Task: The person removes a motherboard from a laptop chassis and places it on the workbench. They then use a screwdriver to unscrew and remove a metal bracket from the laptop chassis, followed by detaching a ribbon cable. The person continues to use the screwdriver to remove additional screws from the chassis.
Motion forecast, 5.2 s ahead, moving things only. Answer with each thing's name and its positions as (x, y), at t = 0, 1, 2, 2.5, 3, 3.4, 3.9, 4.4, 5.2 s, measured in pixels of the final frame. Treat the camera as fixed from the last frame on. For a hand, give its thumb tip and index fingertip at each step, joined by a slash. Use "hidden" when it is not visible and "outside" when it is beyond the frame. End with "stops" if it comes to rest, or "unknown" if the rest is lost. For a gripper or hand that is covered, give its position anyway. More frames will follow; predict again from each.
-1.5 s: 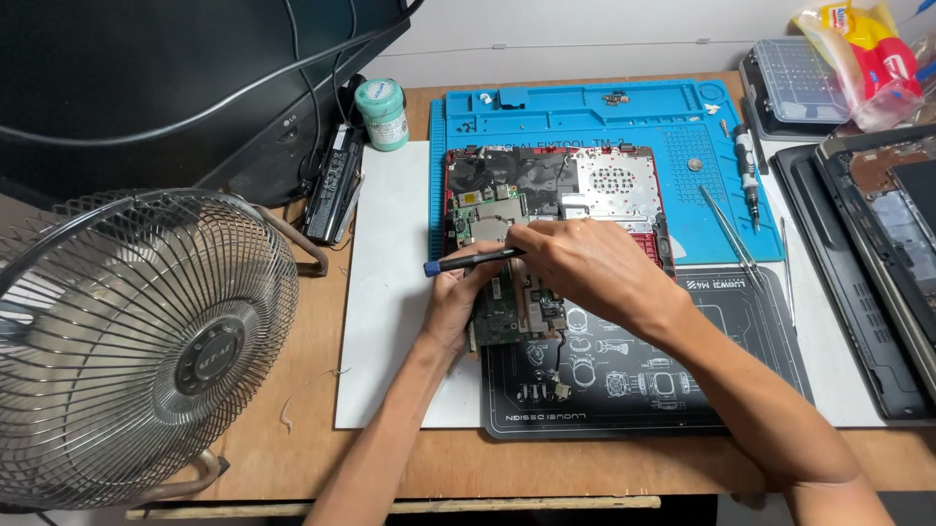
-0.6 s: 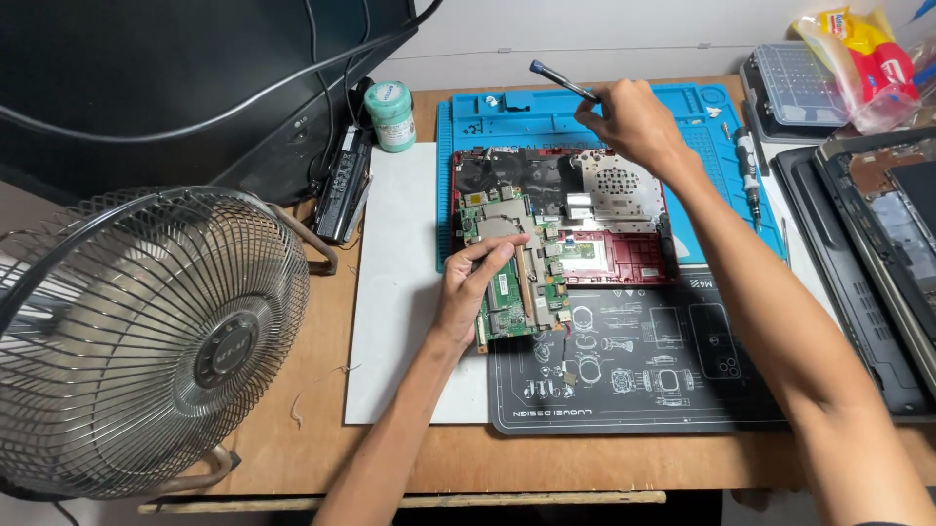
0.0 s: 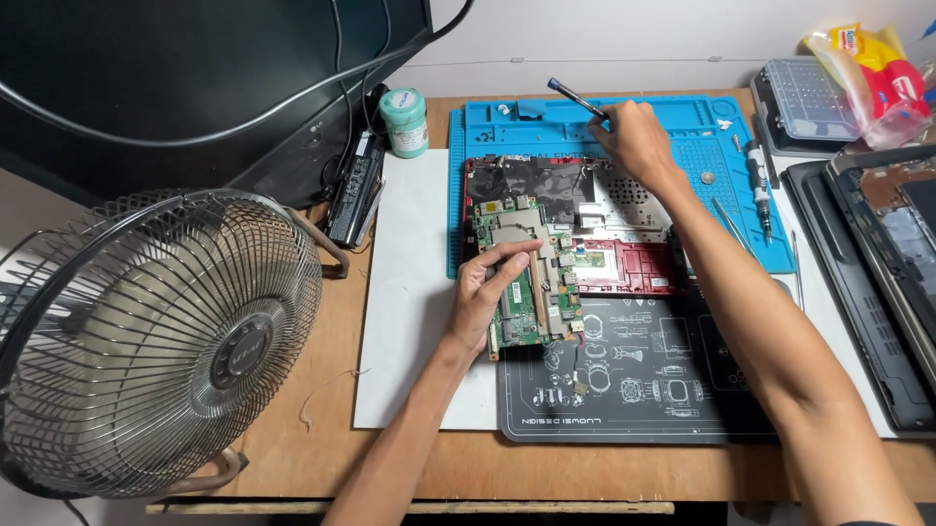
green motherboard: (525, 278) (535, 281) (555, 291) (560, 295) (563, 297) (562, 298) stops
black screwdriver with blue cap: (595, 110) (628, 258) (598, 293) (612, 290) (633, 266) (645, 254) (650, 251) (647, 251) (628, 284)
metal heatsink plate with copper pipe: (538, 269) (549, 273) (567, 282) (574, 281) stops
left hand: (529, 254)/(541, 240) (531, 255)/(510, 201) (550, 268)/(537, 212) (560, 275)/(535, 212) (565, 275)/(530, 210) (564, 275)/(532, 213) (563, 274)/(542, 214) (561, 276)/(553, 235) (562, 275)/(552, 240)
right hand: (595, 132)/(595, 130) (624, 254)/(617, 241) (593, 290)/(587, 248) (599, 282)/(591, 260) (602, 273)/(595, 260) (605, 277)/(599, 262) (605, 278)/(599, 257) stops

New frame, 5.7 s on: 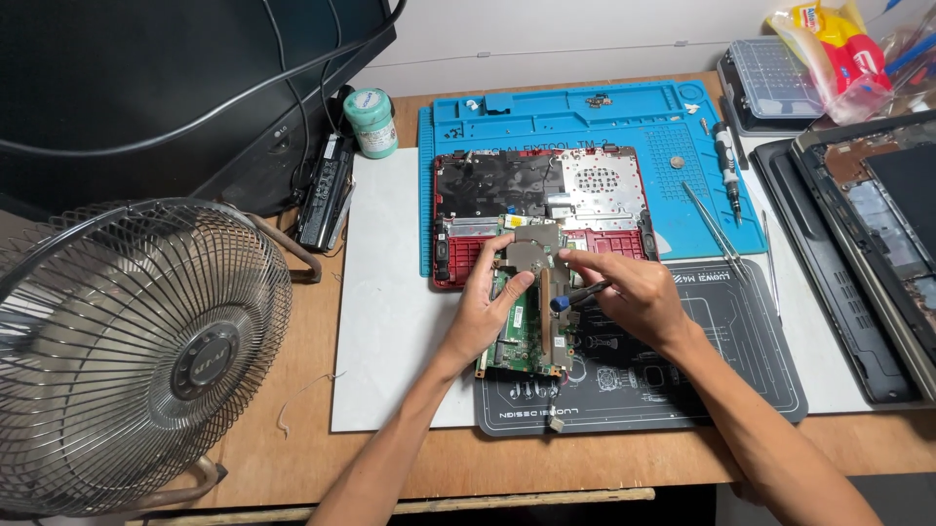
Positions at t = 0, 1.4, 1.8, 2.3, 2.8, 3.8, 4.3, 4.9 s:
green motherboard: (522, 298) (525, 299) (526, 300) (528, 296) (508, 274) (498, 249) stops
black screwdriver with blue cap: (592, 291) (602, 298) (614, 306) (641, 304) (676, 287) (651, 248) (611, 259) (605, 259)
metal heatsink plate with copper pipe: (547, 281) (558, 283) (564, 291) (640, 253) (654, 207) (597, 218) (555, 245) (551, 247)
left hand: (531, 272)/(520, 234) (532, 277)/(531, 245) (540, 286)/(539, 254) (534, 274)/(531, 236) (503, 262)/(460, 196) (499, 256)/(438, 192) (496, 262)/(441, 218) (496, 263)/(442, 218)
right hand: (579, 272)/(567, 263) (585, 264)/(575, 255) (589, 259)/(579, 258) (620, 251)/(620, 250) (642, 239)/(649, 241) (603, 245)/(607, 249) (577, 269)/(578, 271) (572, 271)/(572, 275)

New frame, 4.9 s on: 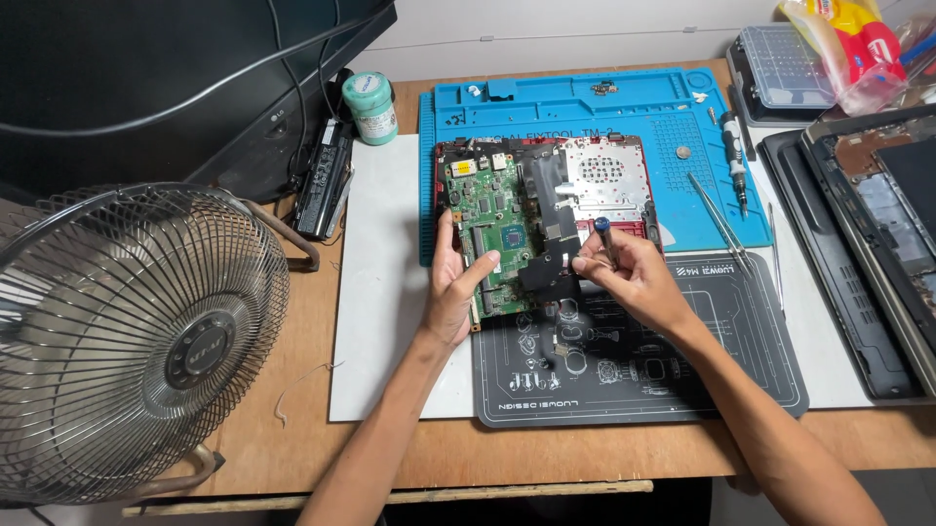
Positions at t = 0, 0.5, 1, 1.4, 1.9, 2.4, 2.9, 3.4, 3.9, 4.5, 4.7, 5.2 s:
green motherboard: (499, 237) (491, 234) (553, 212) (729, 214) (837, 230) (770, 227) (771, 222) (889, 220) (916, 216) outside outside outside
black screwdriver with blue cap: (610, 251) (660, 260) (872, 239) outside outside outside outside outside outside outside outside (845, 208)
metal heatsink plate with copper pipe: (554, 238) (566, 241) (668, 219) (871, 221) outside outside outside stops
left hand: (498, 254)/(443, 207) (492, 252)/(442, 206) (548, 232)/(504, 181) (735, 234)/(696, 167) (856, 242)/(792, 174) (790, 244)/(722, 181) (777, 218)/(722, 176) (899, 222)/(866, 170) (931, 215)/(874, 168) outside/(882, 177) outside/(904, 184) (722, 258)/(729, 210)
right hand: (575, 262)/(576, 267) (573, 261)/(575, 263) (658, 238)/(659, 238) (870, 259)/(865, 254) outside outside (890, 272)/(896, 264) outside outside outside outside (751, 230)/(754, 218)

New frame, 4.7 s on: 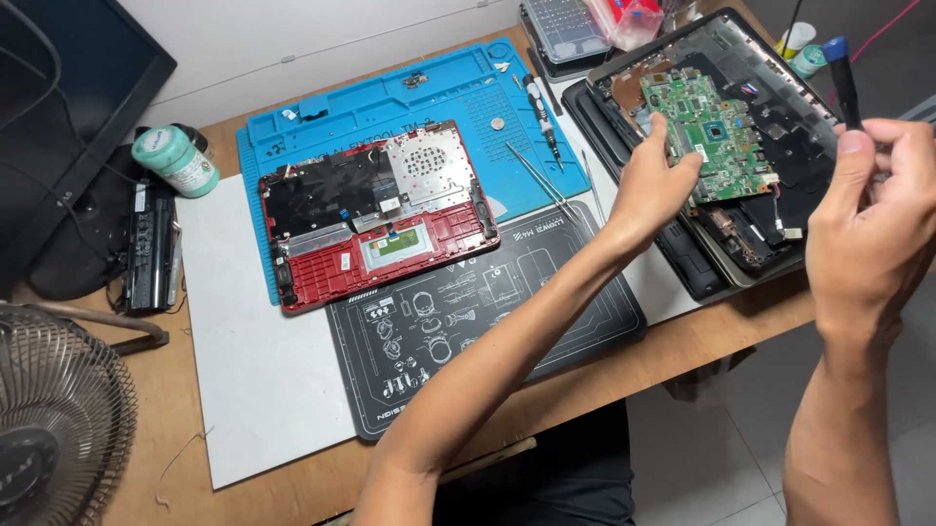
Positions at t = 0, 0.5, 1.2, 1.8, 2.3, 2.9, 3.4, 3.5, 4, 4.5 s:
black screwdriver with blue cap: (851, 114) (514, 170) (405, 196) (372, 178) stops
left hand: (693, 155)/(652, 110) (517, 220)/(513, 174) (312, 259)/(320, 239) (321, 260)/(328, 242) (326, 261)/(332, 243) (327, 263)/(336, 244) stops
right hand: (865, 138)/(862, 137) (546, 185)/(550, 173) (491, 188)/(495, 175) (467, 221)/(470, 194) (462, 214)/(471, 179) (471, 208)/(469, 178) stops

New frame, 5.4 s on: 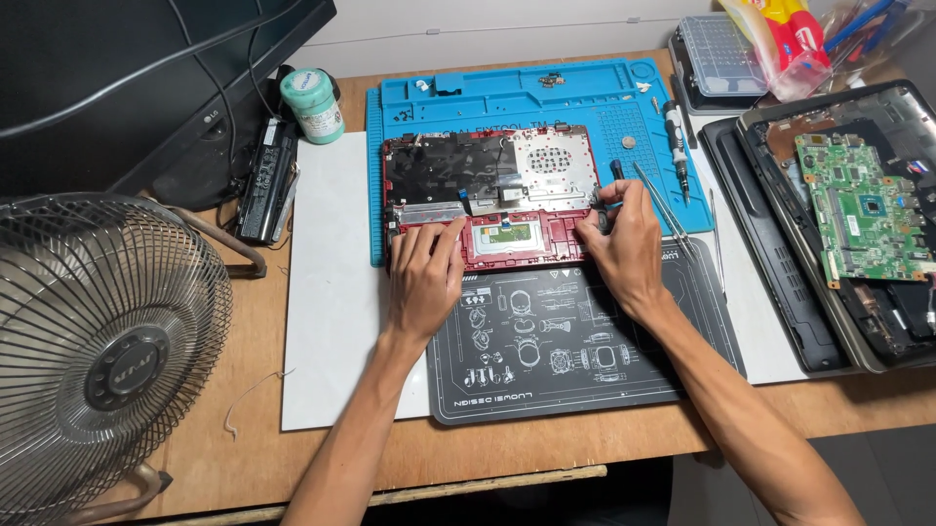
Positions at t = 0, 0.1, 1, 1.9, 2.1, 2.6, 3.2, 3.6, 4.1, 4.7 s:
thin metal pry tool: (718, 241) (718, 241) hidden hidden hidden (719, 223) (727, 221) (752, 204) (704, 198) (662, 270)
small dark bracket: (610, 206) (611, 205) (660, 227) hidden hidden hidden hidden hidden hidden hidden
left hand: (454, 244)/(465, 222) (454, 244)/(465, 222) (455, 243)/(466, 225) (459, 244)/(468, 227) (459, 245)/(468, 228) (456, 247)/(464, 221) (454, 247)/(463, 221) (454, 248)/(460, 224) (480, 256)/(487, 226) (581, 259)/(588, 231)
right hand: (593, 219)/(605, 198) (592, 218)/(605, 197) (629, 236)/(629, 226) (725, 177)/(715, 172) (727, 203)/(721, 198) (707, 246)/(730, 224) (710, 237)/(730, 229) (758, 209)/(739, 210) (704, 199)/(699, 199) (632, 264)/(634, 264)

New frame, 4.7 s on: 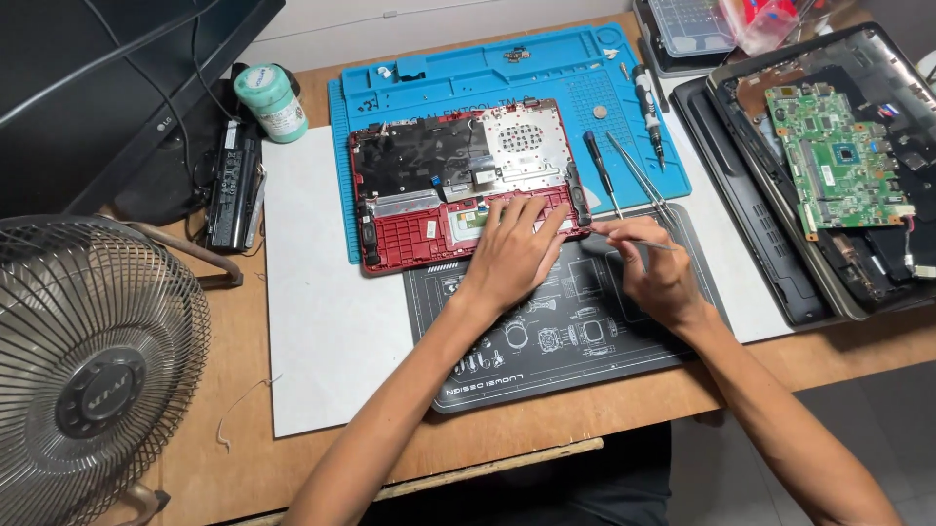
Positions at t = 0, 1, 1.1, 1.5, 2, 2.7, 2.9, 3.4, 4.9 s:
thin metal pry tool: (638, 240) (582, 288) (584, 287) (576, 290) (598, 282) (581, 294) (593, 288) stops
right hand: (610, 236)/(612, 236) (591, 262)/(566, 273) (590, 260)/(565, 271) (585, 266)/(566, 277) (600, 256)/(581, 265) (588, 268)/(566, 276) (595, 264)/(576, 269) stops

